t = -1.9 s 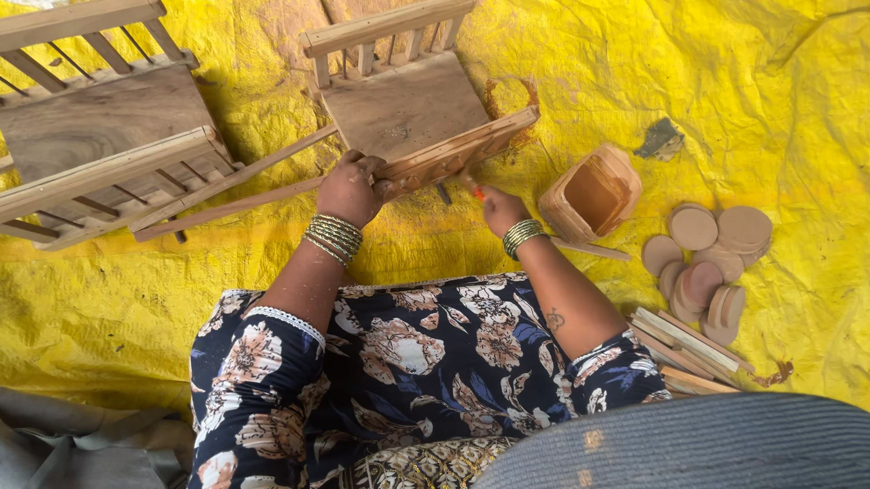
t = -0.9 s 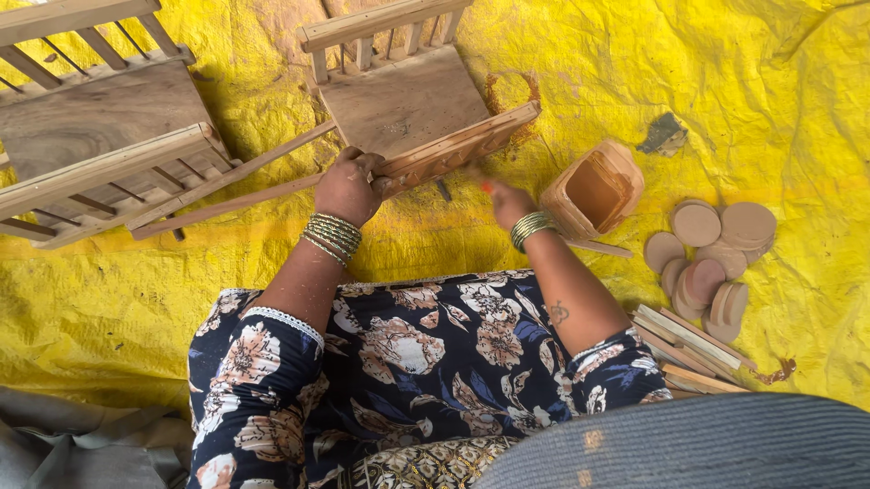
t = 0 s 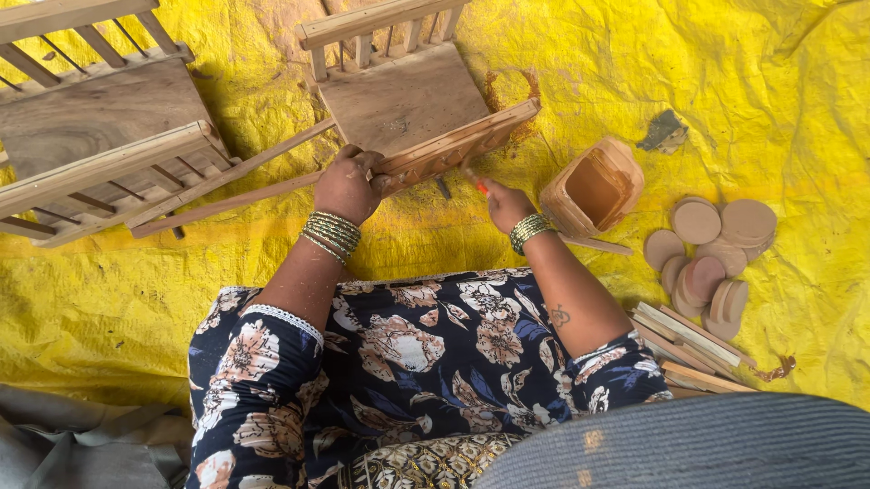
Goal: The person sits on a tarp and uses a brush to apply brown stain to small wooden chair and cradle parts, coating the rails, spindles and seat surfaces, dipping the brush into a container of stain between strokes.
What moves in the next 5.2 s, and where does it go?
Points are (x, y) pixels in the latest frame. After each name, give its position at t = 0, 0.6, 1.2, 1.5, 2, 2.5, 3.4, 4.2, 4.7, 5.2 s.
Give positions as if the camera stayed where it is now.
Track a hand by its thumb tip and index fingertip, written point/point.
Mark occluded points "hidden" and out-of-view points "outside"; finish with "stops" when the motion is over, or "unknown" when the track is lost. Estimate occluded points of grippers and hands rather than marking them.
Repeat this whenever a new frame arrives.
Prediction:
orange-handled paintbrush: (480, 185) (527, 162) (496, 180) (514, 171) (449, 200) (494, 181) (445, 205) (419, 198) (418, 208) (421, 194)
left hand: (387, 182)/(381, 162) (385, 182)/(378, 159) (385, 184)/(378, 162) (386, 182)/(379, 161) (385, 184)/(378, 161) (396, 179)/(389, 158) (409, 166)/(405, 150) (398, 142)/(397, 118) (368, 165)/(359, 143) (384, 162)/(376, 139)
right hand: (487, 197)/(479, 178) (530, 172)/(531, 157) (513, 192)/(500, 177) (519, 178)/(512, 165) (468, 218)/(450, 196) (499, 188)/(491, 171) (451, 220)/(444, 201) (426, 228)/(414, 190) (435, 247)/(422, 201) (432, 224)/(426, 196)

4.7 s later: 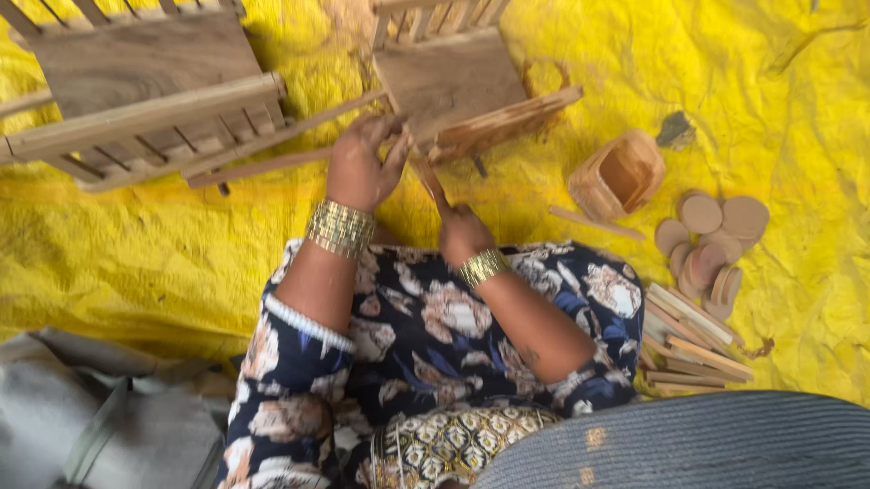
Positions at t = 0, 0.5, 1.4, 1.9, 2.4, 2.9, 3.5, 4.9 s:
orange-handled paintbrush: (435, 190) (438, 177) (447, 176) (453, 181) (452, 188) (439, 191) (438, 199) (480, 176)
left hand: (407, 139)/(401, 117) (416, 139)/(409, 116) (421, 159)/(413, 136) (421, 170)/(413, 143) (421, 170)/(411, 144) (419, 175)/(410, 146) (415, 173)/(408, 146) (407, 164)/(397, 141)
right hand: (450, 230)/(439, 184) (447, 207)/(443, 180) (450, 210)/(447, 175) (456, 211)/(455, 181) (451, 211)/(451, 183) (448, 217)/(444, 193) (449, 230)/(442, 200) (488, 202)/(489, 179)

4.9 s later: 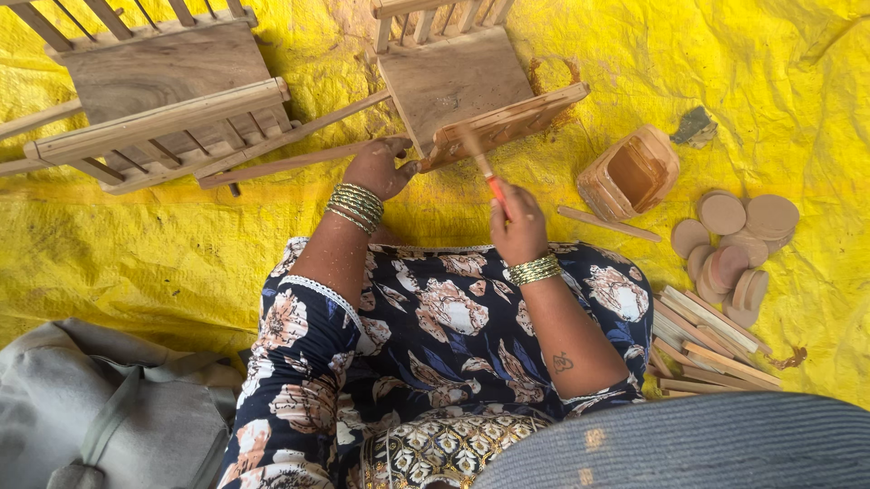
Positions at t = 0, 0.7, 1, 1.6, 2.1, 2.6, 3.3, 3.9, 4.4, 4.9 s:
orange-handled paintbrush: (489, 177) (523, 159) (495, 179) (481, 180) (492, 175) (477, 175) (478, 177) (457, 187) (441, 181) (444, 178)
left hand: (418, 165)/(408, 143) (411, 185)/(398, 148) (402, 194)/(394, 162) (404, 196)/(399, 167) (411, 195)/(406, 164) (413, 199)/(410, 167) (414, 180)/(407, 128) (409, 179)/(409, 136) (400, 179)/(402, 134) (401, 180)/(401, 134)
right hand: (498, 202)/(499, 180) (520, 185)/(526, 160) (512, 207)/(506, 184) (494, 201)/(491, 179) (501, 202)/(498, 179) (489, 207)/(478, 174) (494, 214)/(485, 189) (470, 208)/(461, 188) (462, 209)/(451, 189) (459, 206)/(451, 185)

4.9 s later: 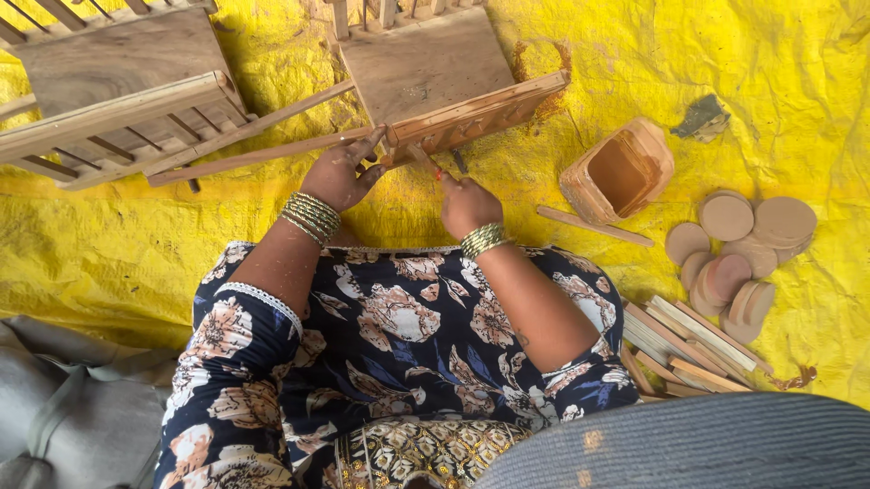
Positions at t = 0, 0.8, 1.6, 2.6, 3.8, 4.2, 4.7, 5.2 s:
orange-handled paintbrush: (434, 168) (413, 180) (435, 193) (440, 184) (427, 194) (423, 190) (418, 188) (430, 190)
left hand: (384, 171)/(384, 123) (379, 164)/(395, 122) (423, 155)/(434, 113) (419, 141)/(414, 104) (407, 153)/(406, 117) (403, 154)/(405, 119) stops
right hand: (449, 198)/(442, 176) (433, 214)/(421, 189) (444, 221)/(436, 186) (439, 208)/(446, 172) (425, 218)/(430, 183) (421, 211)/(428, 181) (419, 211)/(424, 181) (427, 212)/(436, 183)

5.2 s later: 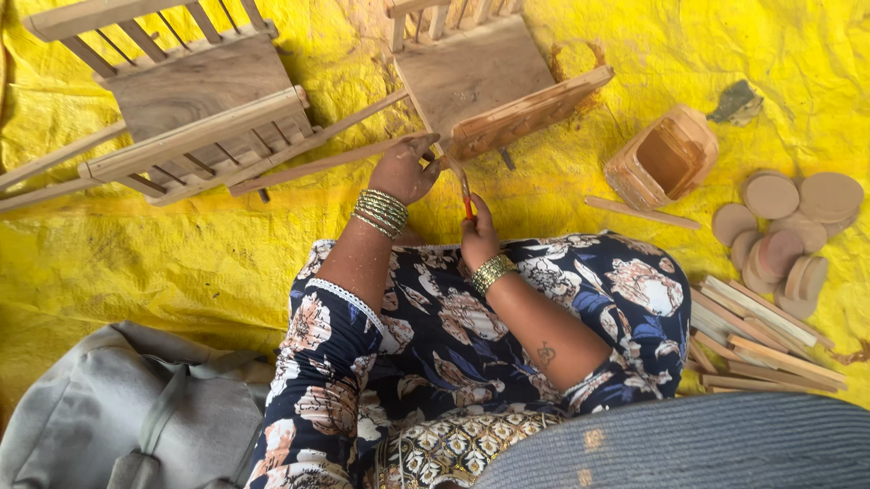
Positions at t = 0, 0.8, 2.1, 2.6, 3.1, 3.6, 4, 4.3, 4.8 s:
orange-handled paintbrush: (465, 194) (487, 181) (572, 146) (562, 148) (662, 133) (665, 177) (647, 182) (648, 178) (678, 167)
smaller wooden cart with spindle rails: (474, 73) (471, 75) (465, 76) (467, 76) (466, 78) (457, 83) (450, 121) stops
left hand: (442, 163)/(441, 130) (433, 168)/(434, 137) (438, 172)/(434, 131) (442, 170)/(436, 133) (454, 152)/(443, 132) (427, 167)/(423, 143) (402, 203)/(396, 180) (397, 206)/(394, 183) (409, 186)/(405, 179)
right hand: (464, 216)/(470, 187) (491, 192)/(491, 176) (567, 153)/(572, 136) (568, 164)/(568, 151) (668, 171)/(668, 138) (672, 165)/(663, 173) (659, 167)/(650, 176) (647, 162)/(641, 166) (698, 154)/(685, 155)

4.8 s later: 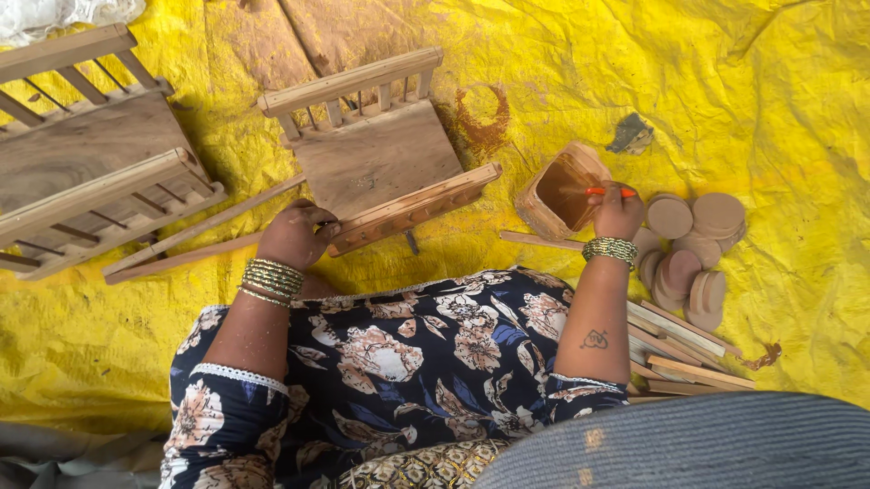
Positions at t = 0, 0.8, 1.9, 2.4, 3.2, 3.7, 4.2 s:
orange-handled paintbrush: (595, 192) (569, 175) (598, 180) (599, 190) (611, 158) (377, 91) (443, 67)
smaller wooden cart with spindle rails: (377, 160) (378, 154) (392, 157) (395, 159) (399, 154) (395, 157) (408, 161)
left hand: (337, 228)/(333, 222) (338, 221)/(333, 215) (365, 222)/(358, 222) (379, 233)/(370, 221) (383, 232)/(377, 212) (389, 238)/(382, 222) (397, 246)/(385, 228)
right hand: (610, 178)/(600, 180) (582, 164)/(573, 160) (623, 171)/(611, 165) (624, 172)/(610, 173) (650, 172)/(637, 170) (407, 63)/(398, 70) (478, 32)/(460, 42)

